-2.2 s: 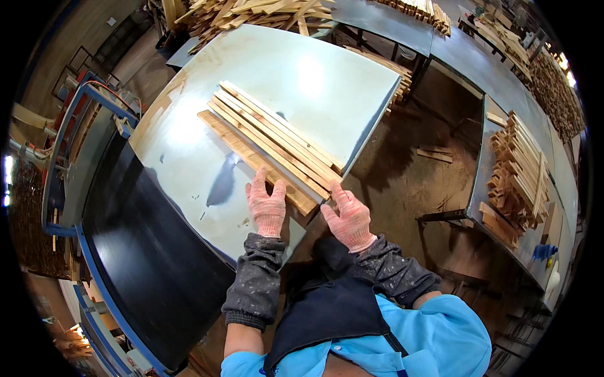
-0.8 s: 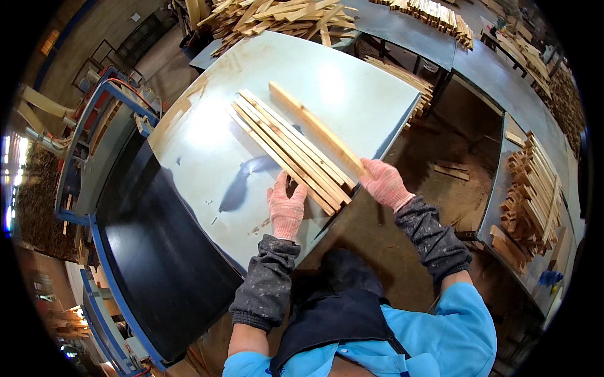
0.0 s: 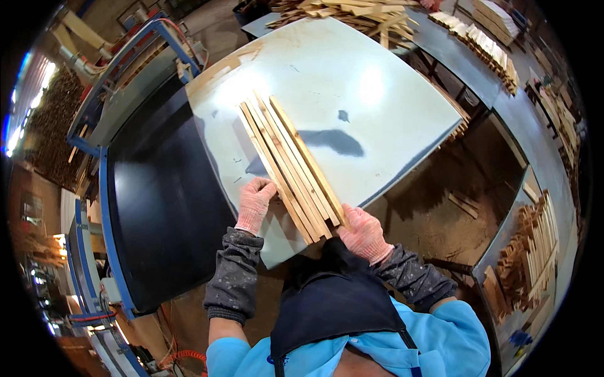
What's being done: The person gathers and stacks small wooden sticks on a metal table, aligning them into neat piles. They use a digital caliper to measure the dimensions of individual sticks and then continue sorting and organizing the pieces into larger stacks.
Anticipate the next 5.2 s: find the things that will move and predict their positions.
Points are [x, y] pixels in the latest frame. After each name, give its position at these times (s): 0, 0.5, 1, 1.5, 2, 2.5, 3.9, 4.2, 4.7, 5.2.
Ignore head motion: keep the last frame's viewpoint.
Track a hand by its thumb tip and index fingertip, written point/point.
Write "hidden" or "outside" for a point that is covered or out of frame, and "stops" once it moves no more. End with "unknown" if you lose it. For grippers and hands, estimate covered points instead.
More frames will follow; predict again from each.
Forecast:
small bundle of wooden sticks: [286, 170] [282, 168] [284, 166] [192, 212] [121, 259] [122, 279] hidden hidden hidden hidden
flat wooden slat: [310, 160] [312, 160] [334, 154] [289, 171] [226, 199] [287, 244] [472, 173] [455, 148] [400, 137] [390, 140]
left hand: [274, 184]/[275, 184] [273, 171]/[258, 161] [301, 165]/[267, 139] [219, 222]/[194, 196] [139, 267]/[123, 260] [156, 300]/[137, 294] [475, 193]/[470, 192] [464, 160]/[458, 157] [414, 144]/[412, 146] [406, 141]/[402, 145]
right hand: [341, 228]/[346, 205] [347, 223]/[348, 201] [362, 213]/[358, 193] [330, 234]/[323, 212] [266, 261]/[266, 235] [314, 298]/[312, 277] [474, 229]/[479, 221] [479, 217]/[480, 213] [491, 188]/[490, 186] [492, 161]/[489, 162]

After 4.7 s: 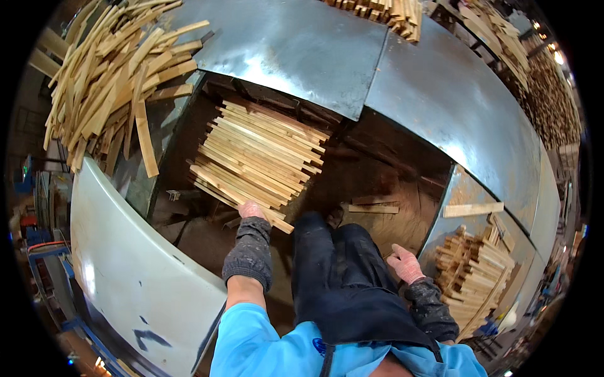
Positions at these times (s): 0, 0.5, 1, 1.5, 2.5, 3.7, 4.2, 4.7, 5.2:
left hand: [261, 203]/[261, 205] [257, 194]/[258, 197] [244, 186]/[240, 189] [312, 80]/[309, 83] [345, 10]/[327, 6] [339, 5]/[325, 4] [341, 5]/[328, 3] [355, 15]/[340, 13] [361, 21]/[343, 12]
right hand: [389, 260]/[394, 246] [392, 215]/[394, 207] [386, 162]/[389, 155] [404, 78]/[406, 79] [400, 23]/[406, 28] [388, 14]/[397, 20] [387, 13]/[394, 20] [398, 15]/[403, 24] [400, 15]/[404, 22]

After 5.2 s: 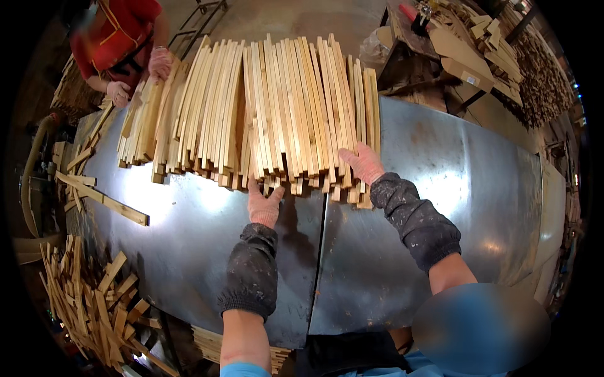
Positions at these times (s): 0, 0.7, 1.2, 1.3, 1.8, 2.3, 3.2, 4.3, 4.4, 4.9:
left hand: [282, 189]/[254, 175] [280, 190]/[252, 174] [281, 190]/[252, 174] [280, 190]/[252, 175] [280, 190]/[250, 176] [281, 190]/[253, 175] [283, 190]/[252, 174] [247, 190]/[234, 180] [258, 205]/[245, 195] [286, 240]/[278, 229]
right hand: [341, 150]/[351, 147] [340, 151]/[355, 146] [339, 151]/[349, 147] [340, 152]/[350, 147] [339, 151]/[354, 147] [340, 151]/[357, 143] [342, 151]/[360, 143] [307, 163]/[322, 161] [306, 163]/[323, 157] [349, 186]/[363, 165]

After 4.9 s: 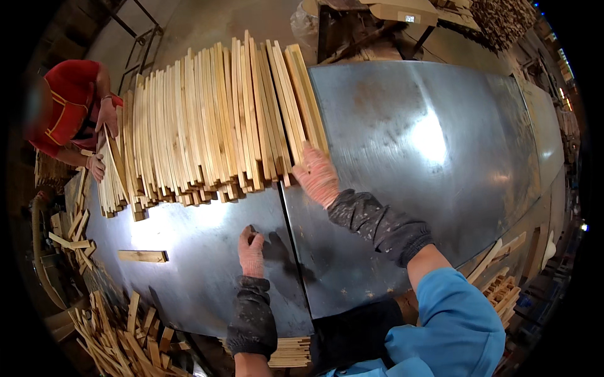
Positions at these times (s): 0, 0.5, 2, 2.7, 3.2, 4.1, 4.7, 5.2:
left hand: [261, 236]/[253, 228] [289, 213]/[278, 204] [291, 216]/[291, 214] [244, 270]/[255, 275] [246, 268]/[249, 279] [249, 265]/[255, 272] stops
right hand: [296, 169]/[306, 144] [301, 157]/[323, 138] [294, 164]/[308, 131] [353, 162]/[362, 129] [360, 153]/[353, 130] [318, 151]/[333, 146] stops

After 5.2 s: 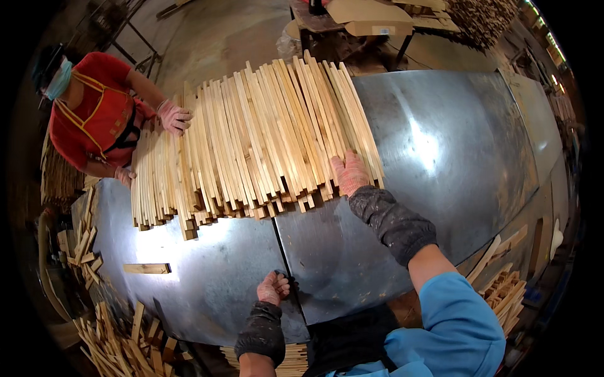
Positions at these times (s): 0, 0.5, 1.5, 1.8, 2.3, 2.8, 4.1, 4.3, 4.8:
narrow wooden stick: hidden hidden [329, 126] [329, 126] [329, 126] [329, 126] [343, 139] [359, 182] [328, 325]
left hand: [272, 272]/[279, 278] [269, 272]/[276, 279] [271, 273]/[273, 282] [269, 273]/[277, 280] [270, 272]/[273, 282] [269, 272]/[277, 278] [298, 311]/[301, 311] [309, 306]/[306, 297] [359, 322]/[348, 313]
right hand: [334, 158]/[347, 149] [331, 159]/[343, 154] [334, 158]/[349, 151] [333, 158]/[348, 150] [332, 158]/[348, 149] [337, 157]/[351, 149] [360, 193]/[364, 190] [372, 242]/[373, 240] [378, 316]/[372, 307]

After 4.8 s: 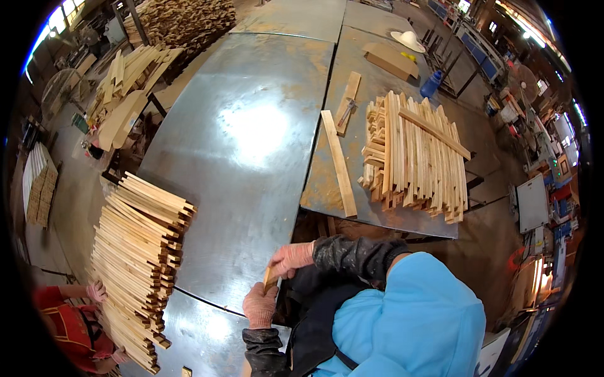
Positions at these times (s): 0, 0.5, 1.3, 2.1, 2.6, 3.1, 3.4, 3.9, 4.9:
narrow wooden stick: [260, 311] [238, 238] [243, 244] [257, 308] [257, 308] [259, 302] [255, 308] [263, 305] [269, 299]
digital caliper: [347, 111] [347, 111] [357, 118] [209, 171] [221, 250] [222, 250] [225, 253] [238, 252] [237, 249]
left hand: [277, 288]/[265, 290] [239, 222]/[227, 217] [236, 227]/[228, 230] [225, 293]/[210, 296] [239, 287]/[230, 283] [240, 281]/[235, 279] [232, 288]/[236, 288] [242, 283]/[245, 284] [254, 279]/[253, 276]
right hand: [273, 271]/[268, 271] [333, 131]/[339, 133] [356, 125]/[358, 130] [211, 177]/[204, 169] [229, 261]/[216, 243] [232, 262]/[226, 245] [233, 266]/[231, 250] [240, 260]/[243, 249] [243, 258]/[234, 244]

